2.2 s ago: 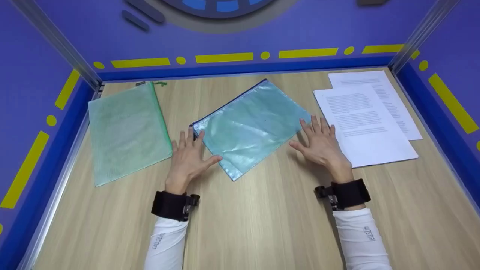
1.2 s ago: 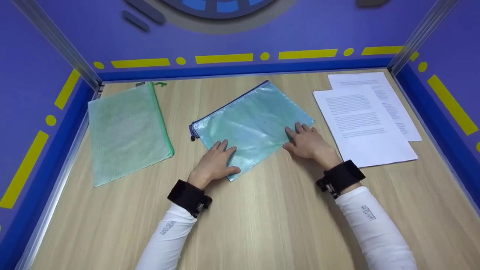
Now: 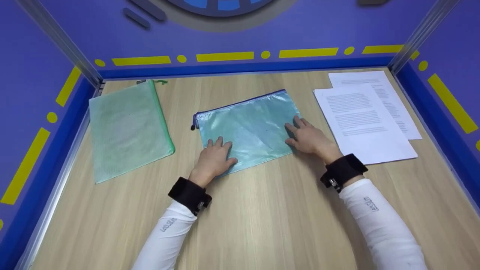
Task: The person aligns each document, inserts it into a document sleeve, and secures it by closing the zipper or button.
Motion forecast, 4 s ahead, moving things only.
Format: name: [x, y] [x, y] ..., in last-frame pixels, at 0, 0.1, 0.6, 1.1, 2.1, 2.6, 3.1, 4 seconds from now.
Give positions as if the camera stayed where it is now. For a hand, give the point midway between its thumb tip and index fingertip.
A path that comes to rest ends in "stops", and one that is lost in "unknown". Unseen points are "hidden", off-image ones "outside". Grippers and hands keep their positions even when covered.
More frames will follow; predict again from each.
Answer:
right hand: [289, 135] [288, 136] [289, 146] [297, 125] [310, 114] [300, 125] stops

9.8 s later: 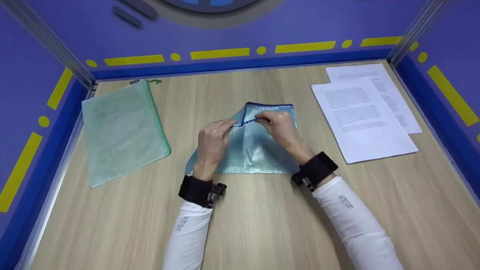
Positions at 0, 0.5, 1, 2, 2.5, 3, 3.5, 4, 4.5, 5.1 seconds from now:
blue mesh zipper pouch: [247, 141] [246, 142] [256, 149] [254, 151] [249, 150] [247, 150] [248, 150] [249, 150] [249, 151] [251, 153]
left hand: [237, 127] [234, 127] [228, 126] [209, 123] [201, 123] [196, 122] [199, 123] [201, 123] [203, 123] [201, 120]
right hand: [258, 122] [258, 117] [270, 114] [291, 114] [304, 113] [315, 114] [312, 109] [281, 113] [273, 116] [277, 121]

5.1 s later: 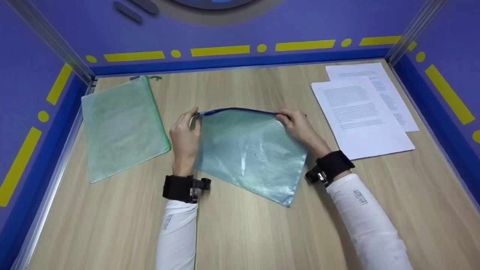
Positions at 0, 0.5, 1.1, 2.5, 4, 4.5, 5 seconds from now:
blue mesh zipper pouch: [251, 150] [239, 116] [248, 107] [242, 123] [230, 119] stops
left hand: [202, 116] [202, 114] [229, 130] [214, 133] [229, 151] [224, 149] [225, 149]
right hand: [277, 118] [287, 110] [291, 111] [281, 134] [262, 149] [259, 147] [284, 133]

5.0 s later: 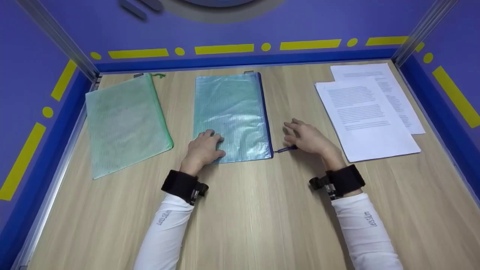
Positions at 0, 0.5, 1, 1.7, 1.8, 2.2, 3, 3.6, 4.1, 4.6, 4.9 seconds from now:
printed white paper document: [365, 116] [365, 116] [361, 117] [336, 117] [336, 117] [336, 117] [333, 117] stops
left hand: [227, 148] [227, 148] [227, 148] [227, 148] [227, 148] [227, 148] [227, 148] [278, 147] [311, 160] stops
right hand: [288, 133] [334, 129] [330, 133] [305, 133] [304, 132] [330, 122] [363, 115] stops

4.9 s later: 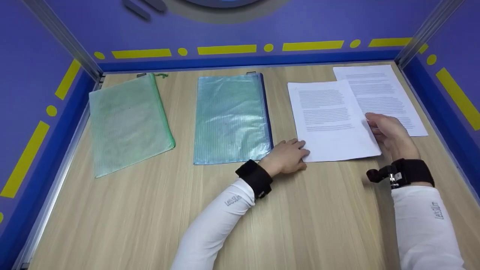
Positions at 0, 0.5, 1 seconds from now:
right hand: [365, 119] [354, 125] [362, 120]

